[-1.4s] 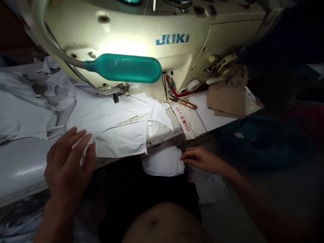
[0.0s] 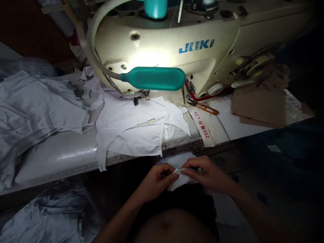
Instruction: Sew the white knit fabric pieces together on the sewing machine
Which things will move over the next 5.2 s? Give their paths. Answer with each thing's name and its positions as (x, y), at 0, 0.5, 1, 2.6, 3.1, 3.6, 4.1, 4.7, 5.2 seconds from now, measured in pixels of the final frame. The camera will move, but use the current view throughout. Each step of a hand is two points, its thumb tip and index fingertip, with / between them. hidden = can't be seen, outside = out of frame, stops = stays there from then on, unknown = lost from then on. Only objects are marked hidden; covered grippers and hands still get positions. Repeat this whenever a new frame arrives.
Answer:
large white knit garment panel: (133, 127) (133, 127) (133, 127) (133, 127) (132, 135) (133, 136) (131, 135) (130, 135) (127, 132)
small white knit fabric piece: (178, 174) (83, 163) (129, 113) (132, 116) (131, 115) (132, 114) (132, 114) (132, 112) (130, 111)
left hand: (181, 175)/(177, 177) (56, 111)/(67, 119) (122, 108)/(126, 110) (130, 118)/(135, 117) (128, 118)/(135, 117) (128, 119)/(134, 116) (127, 112)/(133, 107) (127, 110)/(133, 104) (124, 107)/(132, 101)
right hand: (181, 172)/(182, 176) (158, 160)/(161, 164) (144, 103)/(144, 107) (136, 105)/(138, 108) (137, 122)/(133, 115) (139, 128)/(136, 118) (138, 131)/(137, 118) (137, 129)/(137, 115) (135, 124)/(135, 111)

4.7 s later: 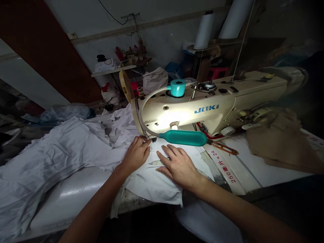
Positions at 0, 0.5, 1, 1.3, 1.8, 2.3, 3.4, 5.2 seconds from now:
large white knit garment panel: (152, 174) (149, 170) (152, 171) (153, 173) (156, 169) (162, 169) (156, 172) (167, 170)
left hand: (148, 147)/(153, 141) (145, 144)/(152, 138) (145, 149)/(151, 143) (147, 154)/(154, 147) (144, 155)/(155, 148) (147, 154)/(155, 146) (148, 156)/(155, 147) (165, 163)/(160, 151)
right hand: (158, 168)/(157, 152) (156, 162)/(155, 149) (156, 161)/(154, 147) (156, 161)/(154, 146) (220, 146)/(213, 141) (237, 149)/(237, 131) (159, 158)/(156, 146) unknown

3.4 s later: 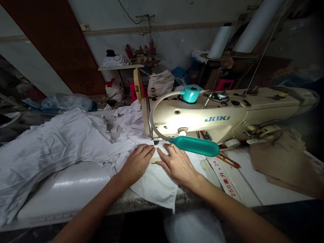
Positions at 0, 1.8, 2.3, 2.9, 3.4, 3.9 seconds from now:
large white knit garment panel: (154, 175) (165, 175) (169, 174) (159, 173) (168, 179) (156, 174)
left hand: (148, 158)/(156, 149) (165, 167)/(161, 154) (169, 166)/(161, 152) (143, 180)/(152, 174) (144, 185)/(151, 192) (137, 203)/(144, 208)

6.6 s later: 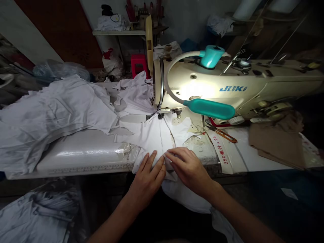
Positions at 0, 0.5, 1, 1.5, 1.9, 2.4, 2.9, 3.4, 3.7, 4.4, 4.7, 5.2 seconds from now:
large white knit garment panel: (157, 143) (159, 137) (162, 137) (149, 144) (151, 141) (157, 137) (155, 141) (158, 134) (159, 137) (154, 138) (156, 138) (156, 137)
left hand: (160, 173)/(166, 166) (157, 154)/(162, 147) (158, 143)/(163, 135) (130, 126)/(130, 124) (125, 126)/(129, 121) (153, 146)/(161, 138) (154, 133)/(160, 127) (149, 136)/(161, 131) (142, 149)/(148, 151) (166, 161)/(166, 161) (167, 168)/(167, 167) (163, 164)/(166, 163)
right hand: (174, 162)/(165, 154) (171, 164)/(163, 156) (166, 159)/(162, 149) (166, 158)/(161, 149) (165, 158)/(161, 148) (163, 156)/(161, 143) (161, 142)/(160, 131) (165, 150)/(166, 146) (168, 169)/(169, 170) (169, 151)/(168, 146) (176, 171)/(181, 164) (170, 177)/(168, 161)

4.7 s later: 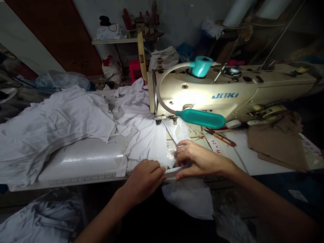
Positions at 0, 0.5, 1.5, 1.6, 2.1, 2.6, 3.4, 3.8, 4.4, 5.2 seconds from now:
left hand: (166, 176)/(165, 175) (161, 172)/(164, 171) (123, 172)/(126, 163) (129, 173)/(135, 166) (159, 173)/(161, 166) (160, 174)/(160, 171) (161, 178)/(166, 176) (157, 169)/(158, 160) (150, 150)/(150, 153) (158, 167)/(162, 164)
right hand: (174, 179)/(179, 171) (169, 186)/(166, 169) (160, 194)/(167, 187) (155, 182)/(162, 181) (175, 177)/(177, 167) (177, 179)/(170, 163) (168, 167)/(166, 163) (166, 147)/(163, 149) (160, 146)/(155, 146) (171, 166)/(169, 165)

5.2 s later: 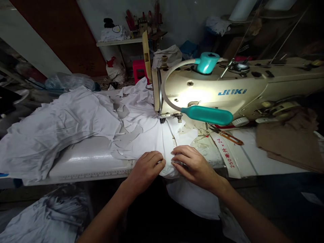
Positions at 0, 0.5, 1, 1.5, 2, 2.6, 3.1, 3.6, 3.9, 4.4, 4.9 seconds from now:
large white knit garment panel: (158, 144) (158, 142) (157, 142) (157, 141) (159, 142) (155, 146) (155, 144) (158, 137) (159, 135) (157, 135) (157, 130)
left hand: (163, 165)/(167, 162) (159, 167)/(166, 162) (161, 169)/(167, 164) (161, 167)/(167, 163) (164, 170)/(170, 164) (131, 163)/(131, 158) (111, 161)/(112, 159) (162, 154)/(168, 145) (161, 150)/(165, 143) (160, 155)/(165, 149) (157, 147)/(163, 140)
right hand: (176, 164)/(173, 163) (179, 167)/(179, 168) (176, 174)/(171, 170) (177, 173)/(171, 165) (176, 173)/(170, 162) (176, 172)/(168, 165) (177, 171)/(167, 164) (176, 172)/(168, 165) (172, 170)/(167, 160) (168, 164)/(164, 151) (165, 148)/(161, 139)

